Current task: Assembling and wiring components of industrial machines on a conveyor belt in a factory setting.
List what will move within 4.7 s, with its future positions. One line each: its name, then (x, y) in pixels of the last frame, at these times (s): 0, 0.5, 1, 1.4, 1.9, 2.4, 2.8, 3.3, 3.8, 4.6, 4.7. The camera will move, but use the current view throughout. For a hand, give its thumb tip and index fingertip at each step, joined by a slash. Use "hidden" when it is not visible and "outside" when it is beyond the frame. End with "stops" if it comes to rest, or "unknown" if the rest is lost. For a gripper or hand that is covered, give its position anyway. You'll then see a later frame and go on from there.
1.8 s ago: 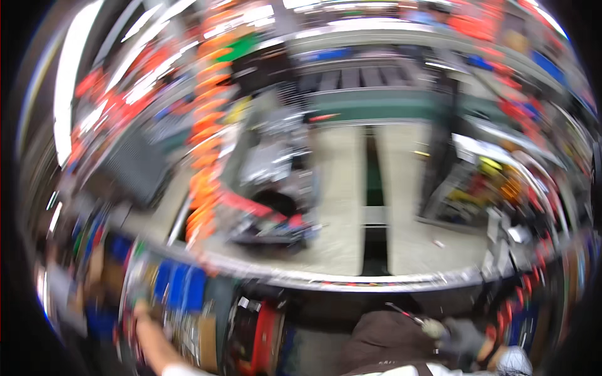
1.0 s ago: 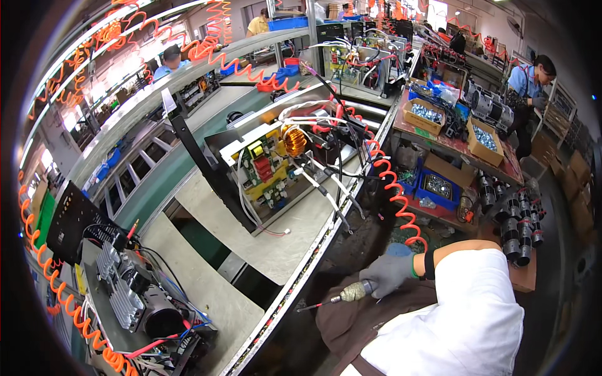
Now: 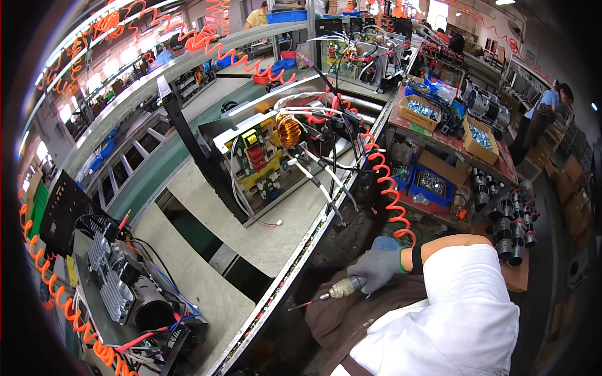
pneumatic screwdriver: (350, 282) (353, 277) (351, 279) (392, 232) (422, 196) (428, 170) (429, 185) (433, 179) (434, 184) (380, 158) (379, 159)
black cable with purple terminal: (325, 78) (325, 78) (325, 78) (325, 78) (325, 78) (325, 78) (313, 92) (350, 114) (359, 138) (350, 153) (350, 153)
left hand: (158, 352)/(154, 349) (161, 356)/(154, 352) (154, 372)/(142, 367) (341, 237)/(335, 234) (400, 160)/(394, 162) (416, 112)/(402, 98) (299, 65)/(300, 58) (364, 122)/(356, 121) (396, 164)/(389, 156) (371, 185)/(367, 185) (370, 185)/(365, 185)

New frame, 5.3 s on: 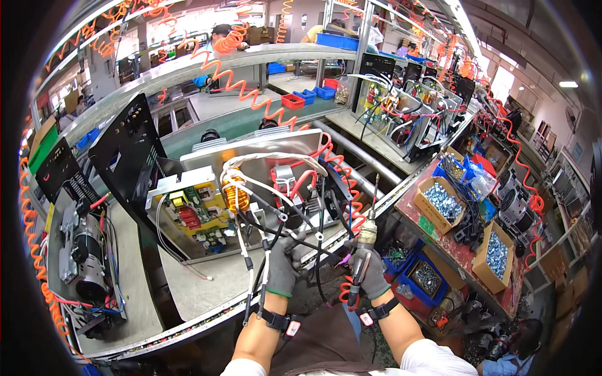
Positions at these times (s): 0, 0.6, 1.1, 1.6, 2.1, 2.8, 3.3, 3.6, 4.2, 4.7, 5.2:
pneumatic screwdriver: (365, 243) (364, 243) (365, 242) (349, 244) (330, 246) (366, 270) (343, 187) (333, 195) (339, 205) (346, 320) (284, 298)
black cable with purple terminal: (318, 235) (326, 227) (329, 222) (324, 247) (298, 266) (282, 245) (291, 240) (286, 251) (288, 248) (281, 253) (291, 255)
left hand: (290, 239)/(301, 240) (292, 247)/(299, 237) (324, 246)/(330, 244) (319, 260)/(317, 253) (275, 265)/(275, 262) (253, 244)/(246, 239) (257, 251)/(252, 246) (242, 247)/(238, 242) (240, 243)/(236, 238) stops
right hand: (360, 251)/(351, 244) (360, 249)/(349, 242) (360, 248)/(351, 240) (346, 246)/(335, 240) (326, 256)/(313, 247) (359, 279)/(354, 267) (339, 189)/(329, 190) (329, 201)/(329, 198) (334, 213)/(331, 207) (337, 335)/(340, 319) (282, 313)/(286, 307)

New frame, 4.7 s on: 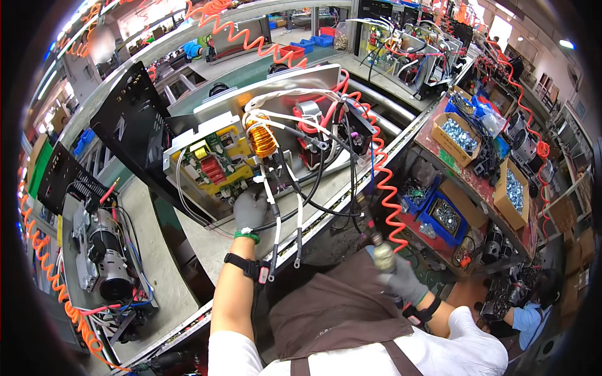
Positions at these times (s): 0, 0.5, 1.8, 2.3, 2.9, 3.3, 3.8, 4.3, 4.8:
pneumatic screwdriver: (384, 258) (319, 244) (307, 248) (306, 252) (305, 254) (298, 254) (299, 254) (308, 254) (314, 252)
left hand: (263, 191)/(262, 186) (265, 190)/(263, 187) (272, 194)/(269, 190) (276, 202)/(271, 191) (276, 201)/(274, 192) (276, 199)/(275, 188) (278, 201)/(276, 192) stops
right hand: (378, 276)/(378, 258) (319, 261)/(322, 254) (305, 248)/(303, 256) (302, 243)/(293, 250) (302, 231)/(292, 246) (292, 232)/(287, 246) (293, 232)/(287, 248) (297, 233)/(296, 249) (298, 235)/(303, 248)

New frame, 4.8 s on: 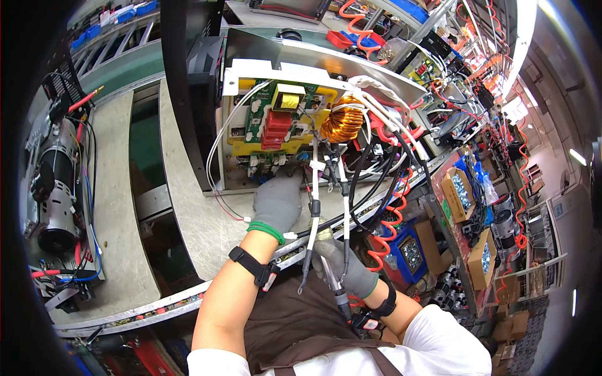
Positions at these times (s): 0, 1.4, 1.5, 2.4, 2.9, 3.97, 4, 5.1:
pneumatic screwdriver: (328, 265) (319, 263) (316, 262) (320, 267) (319, 270) (327, 276) (331, 278) (465, 200)
black cable with purple terminal: (356, 207) (366, 198) stops
left hand: (292, 191)/(294, 184) (327, 189)/(326, 196) (328, 186)/(329, 194) (327, 199)/(330, 197) (330, 181)/(334, 179) (310, 244)/(310, 234) (313, 246)/(313, 237) (284, 207)/(274, 188)
right hand: (317, 242)/(313, 256) (310, 238)/(310, 257) (310, 238)/(307, 259) (313, 240)/(296, 243) (312, 238)/(295, 243) (324, 282)/(323, 278) (327, 284)/(327, 279) (468, 197)/(464, 192)

